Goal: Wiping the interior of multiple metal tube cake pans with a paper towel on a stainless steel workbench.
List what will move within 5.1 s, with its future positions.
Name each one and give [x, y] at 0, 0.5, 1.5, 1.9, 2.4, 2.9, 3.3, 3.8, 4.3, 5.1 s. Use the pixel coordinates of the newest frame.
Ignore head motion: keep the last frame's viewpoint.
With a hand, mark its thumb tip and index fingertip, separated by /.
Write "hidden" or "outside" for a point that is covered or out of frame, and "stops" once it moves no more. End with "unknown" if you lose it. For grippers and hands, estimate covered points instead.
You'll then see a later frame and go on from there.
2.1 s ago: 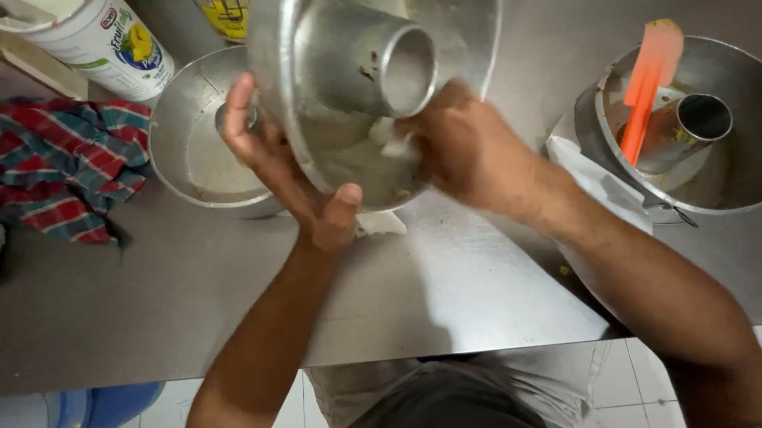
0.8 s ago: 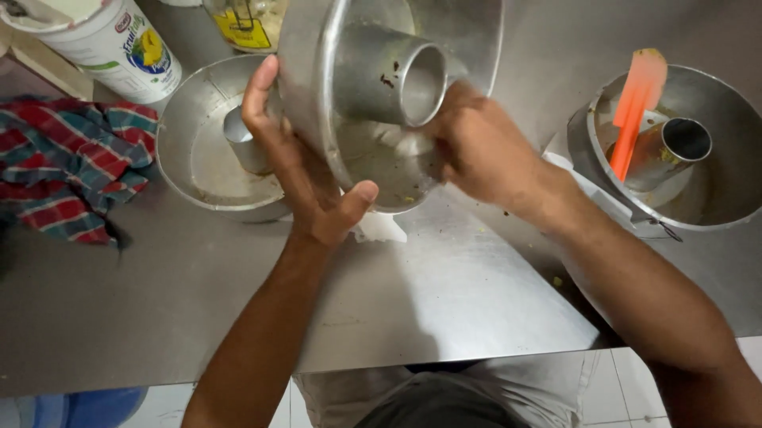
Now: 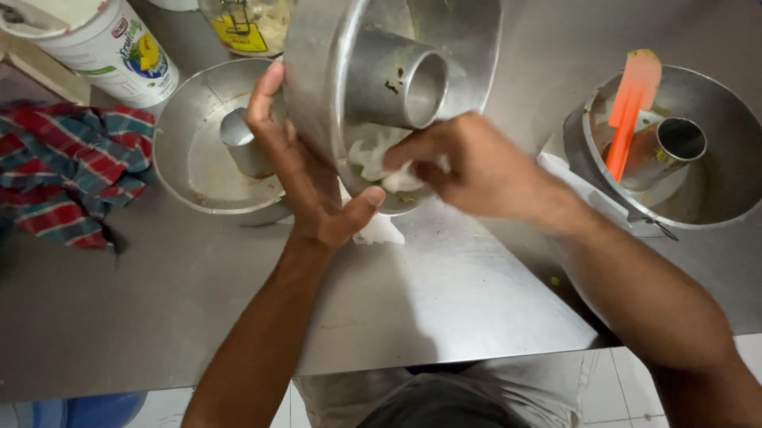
aluminum tube cake pan with rolled rim: [391, 78] [383, 79] [409, 77] [388, 75] [383, 82] [382, 66] [455, 109] [508, 125] [495, 121] [501, 123]
crumpled white paper towel wad: [381, 160] [411, 145] [379, 169] [413, 147] [413, 146] [428, 147] [527, 150] [621, 236] [573, 229] [607, 255]
left hand: [377, 184]/[273, 69] [361, 188]/[253, 73] [379, 194]/[276, 72] [381, 206]/[255, 86] [396, 220]/[259, 107] [378, 188]/[278, 101] [444, 230]/[338, 133] [477, 264]/[389, 144] [460, 258]/[373, 144] [460, 255]/[386, 137]
right hand: [412, 171]/[382, 165] [444, 142]/[394, 138] [408, 172]/[375, 170] [421, 149]/[439, 161] [442, 155]/[446, 157] [462, 133]/[420, 137] [574, 154]/[553, 146] [640, 257]/[656, 254] [595, 247]/[598, 236] [621, 278]/[620, 261]

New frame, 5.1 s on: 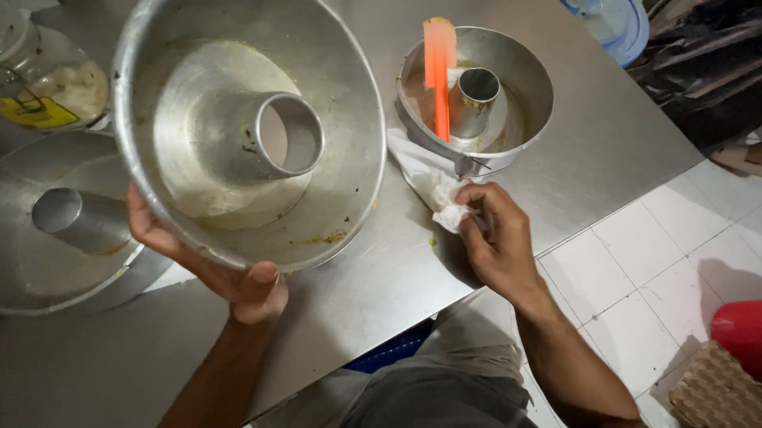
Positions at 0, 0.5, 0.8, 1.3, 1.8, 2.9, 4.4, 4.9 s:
aluminum tube cake pan with rolled rim: [250, 131] [252, 138] [239, 136] [243, 127] [323, 102] [363, 98] [355, 106] [363, 122]
crumpled white paper towel wad: [449, 203] [424, 196] [385, 237] [357, 258] [344, 251] [352, 272] [410, 246] hidden
left hand: [265, 260]/[136, 180] [266, 267]/[131, 184] [253, 266]/[115, 185] [248, 247]/[126, 168] [393, 240]/[265, 184] [388, 235]/[281, 149] [391, 231]/[302, 159] [376, 235]/[295, 157]
right hand: [468, 219]/[458, 205] [449, 206]/[446, 186] [423, 235]/[399, 226] [388, 250]/[360, 249] [383, 264]/[356, 259] [375, 267]/[375, 271] [435, 229]/[422, 238] [396, 206]/[396, 207]

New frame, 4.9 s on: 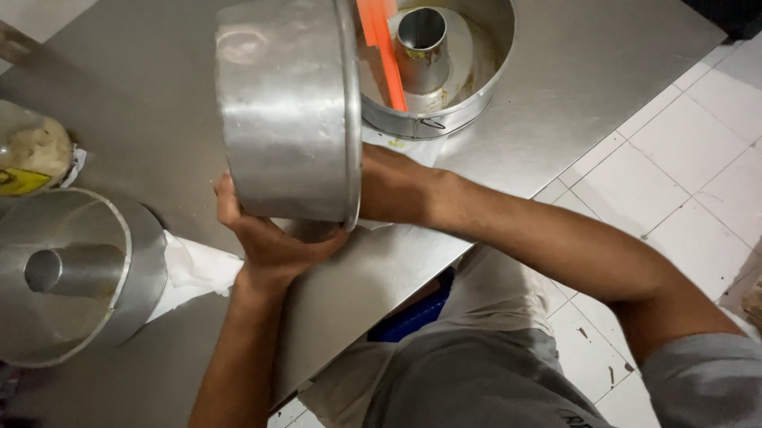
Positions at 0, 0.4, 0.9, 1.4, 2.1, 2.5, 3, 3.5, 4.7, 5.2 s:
aluminum tube cake pan with rolled rim: [289, 109] [274, 104] [261, 105] [243, 111] [231, 113] [239, 114] [240, 127] [227, 128] [180, 118] [157, 119]
crumpled white paper towel wad: hidden hidden hidden [327, 121] [306, 173] [333, 156] [376, 127] [367, 125] [268, 157] [220, 180]
left hand: [342, 222]/[224, 169] [350, 218]/[215, 170] [344, 210]/[206, 167] [332, 205]/[190, 160] [319, 200]/[188, 158] [327, 205]/[194, 159] [327, 199]/[187, 157] [315, 194]/[169, 157] [246, 214]/[132, 154] [249, 203]/[105, 169]
right hand: [348, 191]/[348, 192] [346, 181]/[359, 187] [337, 183]/[344, 189] [349, 141]/[345, 141] [330, 165]/[292, 173] [319, 185]/[309, 199] [395, 139]/[367, 130] [408, 116]/[382, 123] [280, 143]/[281, 137] [240, 174]/[215, 174]

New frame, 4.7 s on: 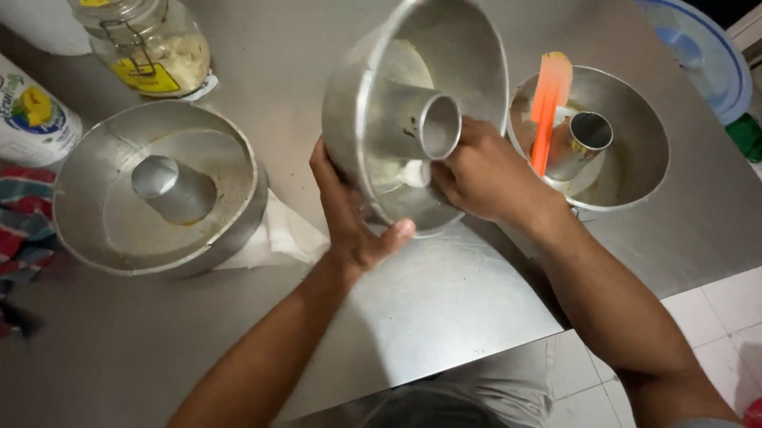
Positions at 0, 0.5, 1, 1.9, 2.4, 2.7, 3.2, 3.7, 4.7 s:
aluminum tube cake pan with rolled rim: [414, 117] [388, 106] [389, 106] [370, 102] [360, 103] [365, 105] [370, 108] [392, 117] [423, 147]
crumpled white paper towel wad: [416, 174] [406, 181] [399, 160] [416, 165] [399, 180] [401, 174] [409, 185] [457, 134] [450, 149]
left hand: [424, 223]/[339, 122] [421, 213]/[305, 122] [428, 215]/[311, 127] [415, 196]/[300, 123] [415, 190]/[301, 121] [412, 190]/[298, 123] [413, 188]/[301, 123] [369, 196]/[319, 123] [402, 231]/[348, 119]
right hand: [436, 167]/[438, 163] [427, 184]/[406, 175] [413, 188]/[409, 203] [431, 168]/[407, 160] [399, 206]/[391, 188] [412, 178]/[403, 181] [406, 187]/[401, 189] [477, 146]/[471, 139] [447, 160]/[428, 131]

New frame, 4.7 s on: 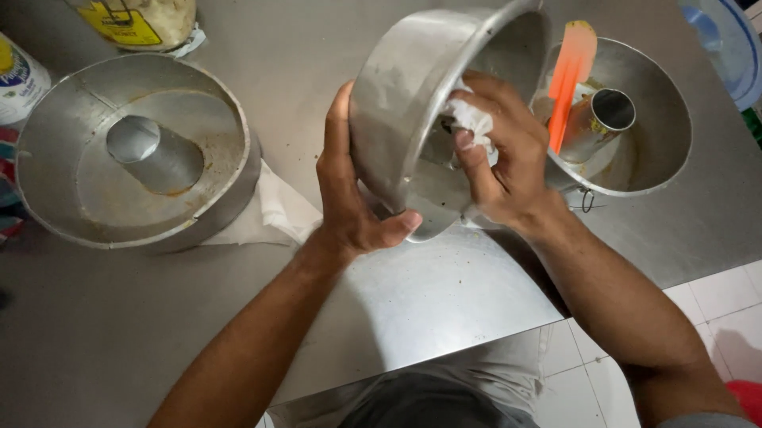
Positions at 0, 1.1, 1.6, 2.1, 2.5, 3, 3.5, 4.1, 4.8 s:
aluminum tube cake pan with rolled rim: [443, 117] [426, 106] [408, 97] [410, 97] [410, 97] [412, 96] [398, 95] [405, 90] [396, 77]
crumpled white paper towel wad: [472, 121] [455, 78] [463, 70] [454, 74] [471, 81] [479, 80] [459, 117] [442, 141] [412, 180]
left hand: [416, 211]/[357, 82] [394, 189]/[343, 79] [382, 182]/[329, 81] [384, 181]/[329, 81] [389, 180]/[330, 82] [389, 184]/[329, 83] [390, 181]/[318, 85] [414, 185]/[323, 81] [412, 178]/[316, 84]
right hand: [468, 134]/[447, 100] [452, 124]/[445, 69] [476, 114]/[457, 65] [464, 133]/[451, 69] [475, 111]/[462, 69] [494, 106]/[475, 66] [477, 132]/[454, 102] [404, 189]/[390, 192] [410, 231]/[382, 204]

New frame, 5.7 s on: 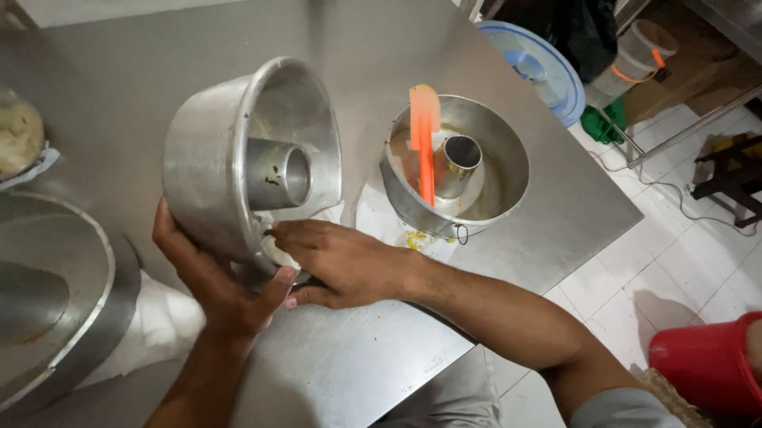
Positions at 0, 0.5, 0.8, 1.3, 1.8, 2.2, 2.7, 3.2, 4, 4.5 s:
aluminum tube cake pan with rolled rim: [252, 169] [258, 162] [259, 162] [259, 162] [266, 161] [269, 154] [265, 160] [255, 167] [313, 141] [318, 151]
crumpled white paper towel wad: [276, 247] [269, 235] [269, 235] [275, 235] [270, 236] [310, 222] [280, 224] hidden hidden hidden
left hand: [286, 268]/[180, 195] [288, 264]/[183, 191] [287, 264]/[184, 190] [289, 258]/[188, 183] [291, 261]/[187, 187] [292, 258]/[188, 180] [274, 265]/[178, 188] [289, 272]/[167, 184] [340, 285]/[204, 172] [330, 286]/[221, 202]
right hand: [286, 308]/[277, 245] [287, 300]/[275, 241] [288, 297]/[276, 242] [288, 291]/[278, 239] [290, 293]/[276, 242] [287, 311]/[262, 233] [295, 283]/[279, 232] [281, 329]/[256, 273] [307, 235]/[323, 258] [302, 277]/[302, 287]

